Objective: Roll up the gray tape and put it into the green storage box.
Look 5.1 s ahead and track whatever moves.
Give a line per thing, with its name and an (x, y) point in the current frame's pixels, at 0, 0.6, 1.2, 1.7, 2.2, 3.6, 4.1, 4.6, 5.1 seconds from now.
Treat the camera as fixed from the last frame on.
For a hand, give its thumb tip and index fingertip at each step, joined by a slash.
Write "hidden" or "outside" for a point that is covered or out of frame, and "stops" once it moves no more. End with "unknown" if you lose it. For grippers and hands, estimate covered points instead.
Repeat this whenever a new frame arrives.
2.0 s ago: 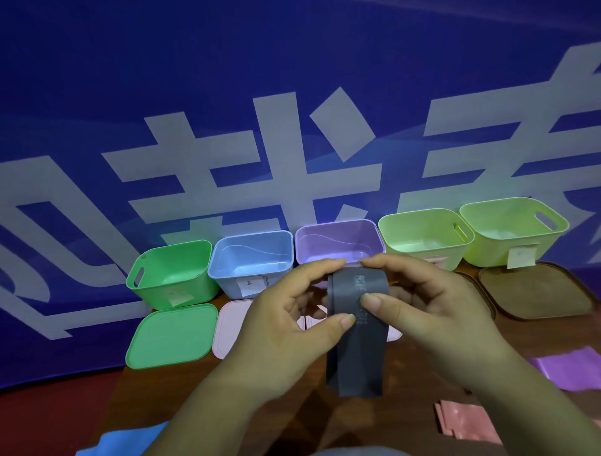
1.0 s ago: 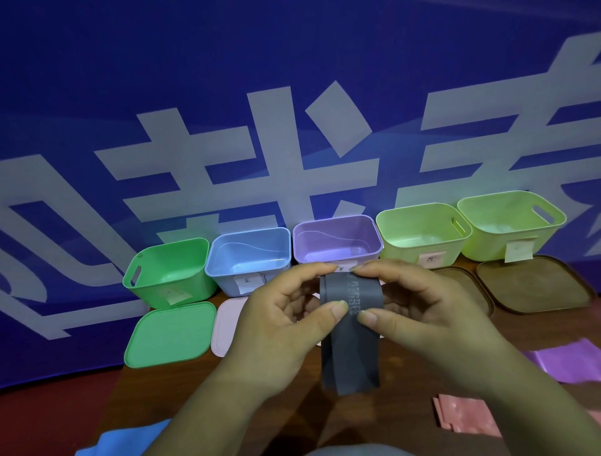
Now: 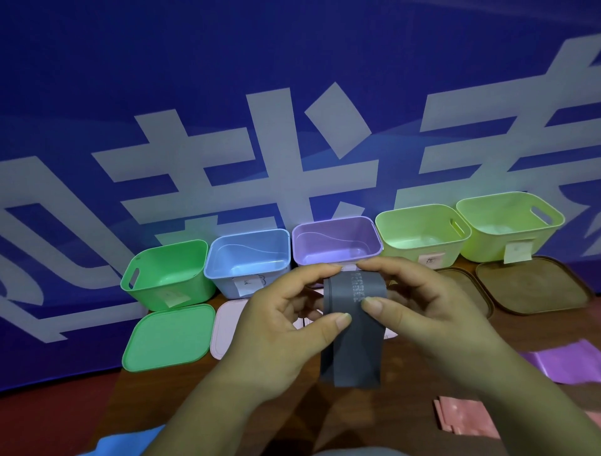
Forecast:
gray elastic tape: (354, 324) (344, 315) (353, 313) (343, 310) (343, 316) (322, 357) (281, 369) (200, 384) (168, 400)
left hand: (344, 320)/(338, 269) (342, 302)/(331, 258) (341, 318)/(338, 268) (336, 315)/(327, 263) (338, 323)/(328, 262) (304, 342)/(317, 308) (270, 369)/(277, 323) (197, 368)/(208, 333) (139, 422)/(172, 355)
right hand: (369, 310)/(359, 270) (356, 313)/(349, 266) (364, 300)/(358, 263) (357, 317)/(352, 265) (356, 315)/(351, 270) (334, 337)/(332, 310) (300, 334)/(298, 313) (209, 372)/(216, 346) (191, 372)/(205, 354)

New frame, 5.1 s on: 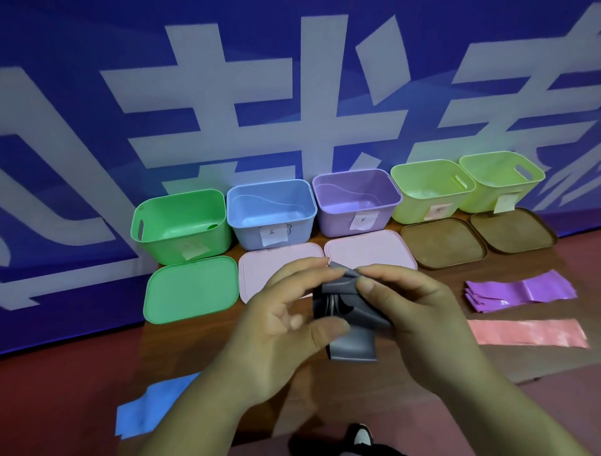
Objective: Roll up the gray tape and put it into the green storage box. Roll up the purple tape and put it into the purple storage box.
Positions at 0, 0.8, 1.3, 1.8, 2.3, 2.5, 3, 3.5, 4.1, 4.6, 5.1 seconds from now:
gray elastic tape: (347, 310) (502, 233) (568, 185) (518, 155) (501, 194) (508, 193) (510, 192) (507, 190) (518, 183) stops
left hand: (352, 324)/(343, 271) (510, 244)/(510, 205) (566, 191)/(569, 163) (523, 154)/(522, 145) (503, 192)/(508, 188) (508, 193)/(512, 185) (511, 187)/(513, 181) (508, 187)/(507, 178) (546, 218)/(542, 204) (517, 312)/(512, 289) (510, 309)/(510, 288)
right hand: (358, 286)/(358, 273) (529, 213)/(507, 205) (588, 177)/(581, 167) (534, 167)/(534, 162) (523, 186)/(536, 159) (523, 187)/(536, 159) (525, 185)/(537, 159) (529, 188)/(539, 160) (553, 254)/(557, 237) (558, 301)/(562, 290) (561, 303)/(564, 298)

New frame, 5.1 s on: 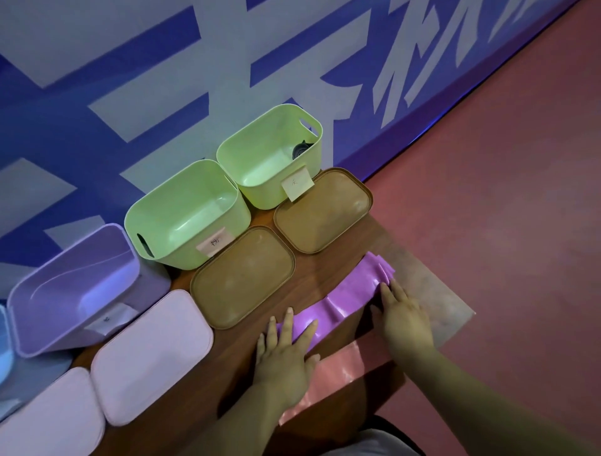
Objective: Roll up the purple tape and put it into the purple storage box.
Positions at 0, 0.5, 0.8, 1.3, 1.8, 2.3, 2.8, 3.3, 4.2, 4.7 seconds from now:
purple elastic tape: (339, 303) (340, 302) (325, 305) (325, 306) (324, 308) (318, 316) (311, 328) (298, 345) outside outside
left hand: (316, 353)/(315, 318) (314, 349)/(315, 317) (314, 293)/(311, 262) (299, 288)/(306, 286) (292, 288)/(303, 281) (275, 301)/(282, 297) (268, 323)/(275, 312) (265, 342)/(272, 335) outside outside
right hand: (375, 305)/(382, 289) (377, 282)/(373, 280) (345, 286)/(347, 276) (379, 276)/(378, 264) (378, 265)/(377, 261) (377, 273)/(372, 269) (369, 277)/(364, 278) (315, 300)/(319, 305) outside outside

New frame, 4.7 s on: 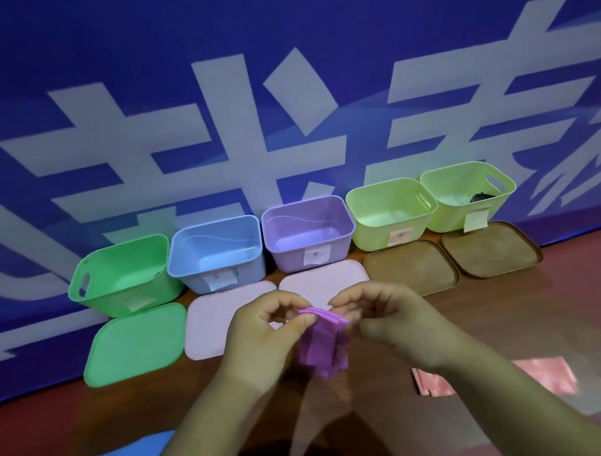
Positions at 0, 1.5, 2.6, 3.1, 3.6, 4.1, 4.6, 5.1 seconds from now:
purple elastic tape: (324, 340) (236, 342) (253, 356) (274, 369) (280, 365) (279, 335) (258, 340) (261, 347)
left hand: (312, 316)/(311, 304) (241, 309)/(228, 294) (250, 320)/(248, 304) (259, 333)/(258, 317) (262, 328)/(265, 316) (265, 315)/(265, 301) (243, 306)/(239, 295) (250, 322)/(246, 309)
right hand: (348, 333)/(333, 311) (249, 293)/(254, 283) (300, 312)/(304, 308) (343, 375)/(337, 365) (337, 354)/(340, 361) (324, 304)/(320, 311) (360, 246)/(356, 244) (316, 271)/(319, 272)

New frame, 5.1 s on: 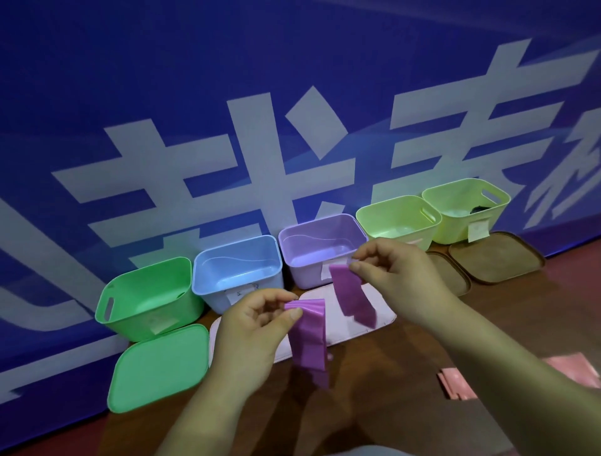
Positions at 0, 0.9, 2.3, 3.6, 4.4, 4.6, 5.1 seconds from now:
purple elastic tape: (310, 334) (316, 362) (310, 343) (293, 295) (294, 298) stops
left hand: (297, 313)/(297, 298) (313, 338)/(295, 310) (289, 298)/(279, 271) (287, 289)/(282, 258) (288, 283)/(284, 263) (289, 281)/(283, 263) (288, 278)/(282, 259)
right hand: (352, 265)/(356, 264) (321, 313)/(322, 304) (306, 284)/(303, 275) (299, 280)/(291, 264) (294, 261)/(296, 257) (296, 268)/(296, 259) (299, 281)/(293, 260)

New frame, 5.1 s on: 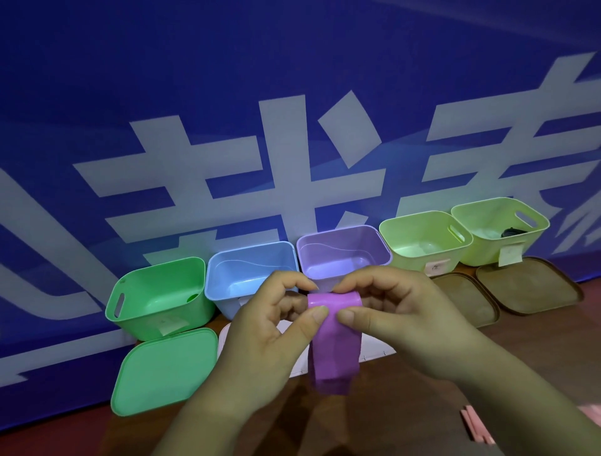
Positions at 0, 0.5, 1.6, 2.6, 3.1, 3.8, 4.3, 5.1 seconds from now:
purple elastic tape: (335, 340) (339, 357) (360, 362) (464, 362) (513, 328) (524, 311) (520, 290) (517, 298)
left hand: (325, 314)/(317, 288) (334, 329)/(328, 294) (345, 344)/(338, 305) (449, 344)/(438, 289) (489, 314)/(480, 270) (522, 291)/(494, 251) (502, 279)/(470, 244) (503, 282)/(479, 242)
right hand: (339, 318)/(334, 294) (353, 325)/(342, 298) (365, 356)/(360, 308) (483, 338)/(442, 296) (520, 298)/(484, 271) (522, 268)/(487, 263) (525, 283)/(500, 244) (533, 269)/(495, 248)

